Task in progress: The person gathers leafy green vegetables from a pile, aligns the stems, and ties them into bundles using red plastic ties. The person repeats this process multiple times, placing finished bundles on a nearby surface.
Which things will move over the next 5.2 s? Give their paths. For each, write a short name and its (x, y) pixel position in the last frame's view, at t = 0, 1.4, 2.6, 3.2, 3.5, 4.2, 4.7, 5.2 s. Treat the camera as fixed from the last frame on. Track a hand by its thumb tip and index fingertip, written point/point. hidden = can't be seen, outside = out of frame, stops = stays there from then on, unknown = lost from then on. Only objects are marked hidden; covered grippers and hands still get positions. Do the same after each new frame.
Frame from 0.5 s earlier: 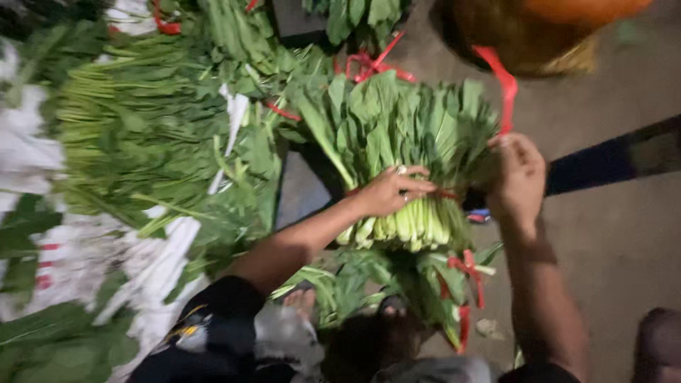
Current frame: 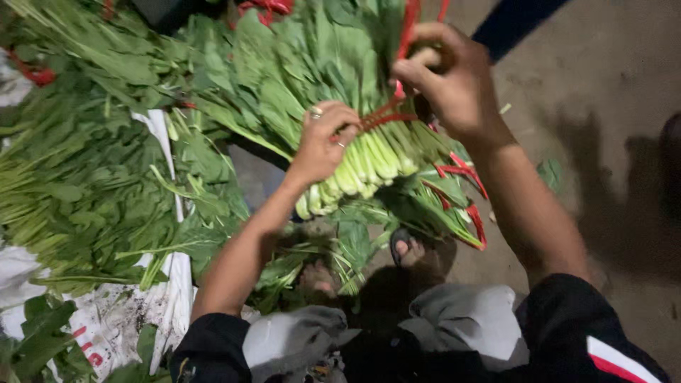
bundle of leafy greens: (325, 112) (316, 98) (317, 96) (319, 109) (319, 99) (331, 94) (335, 99) (327, 101)
red plastic tie: (383, 112) (382, 113) (379, 104) (381, 121) (370, 116) (351, 125) (362, 130) (372, 128)
left hand: (358, 128)/(355, 122) (371, 127)/(373, 122) (375, 123)/(378, 110) (368, 129)/(370, 123) (356, 132)/(358, 124) (363, 134)/(362, 117) (360, 146)/(353, 140) (366, 143)/(368, 140)
right hand: (400, 71)/(404, 58) (401, 122)/(397, 101) (390, 112)/(390, 90) (413, 119)/(406, 110) (388, 107)/(389, 126) (341, 118)/(347, 124) (315, 176)/(321, 168) (388, 135)/(387, 124)

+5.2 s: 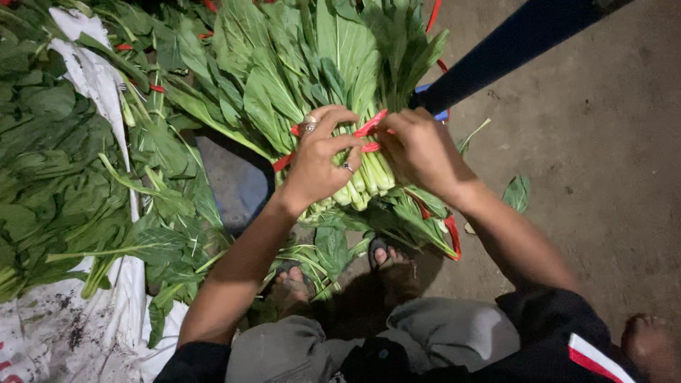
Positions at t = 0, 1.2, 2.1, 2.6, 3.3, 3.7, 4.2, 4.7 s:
bundle of leafy greens: (319, 101) (315, 103) (311, 88) (301, 99) (323, 184) (533, 250) (533, 190) (501, 185)
red plastic tie: (364, 134) (334, 145) (352, 116) (315, 127) (349, 325) hidden hidden hidden
left hand: (357, 149)/(360, 146) (379, 186)/(361, 145) (324, 174)/(329, 138) (242, 134)/(272, 140) (334, 248)/(338, 228) (449, 225)/(459, 211) (472, 168)/(474, 156) (451, 161)/(448, 153)
right hand: (381, 142)/(381, 132) (378, 145)/(378, 136) (401, 33)/(407, 40) (378, 89)/(372, 112) (423, 265)/(427, 262) (544, 319)/(527, 308) (564, 231)/(539, 218) (549, 236)/(523, 223)

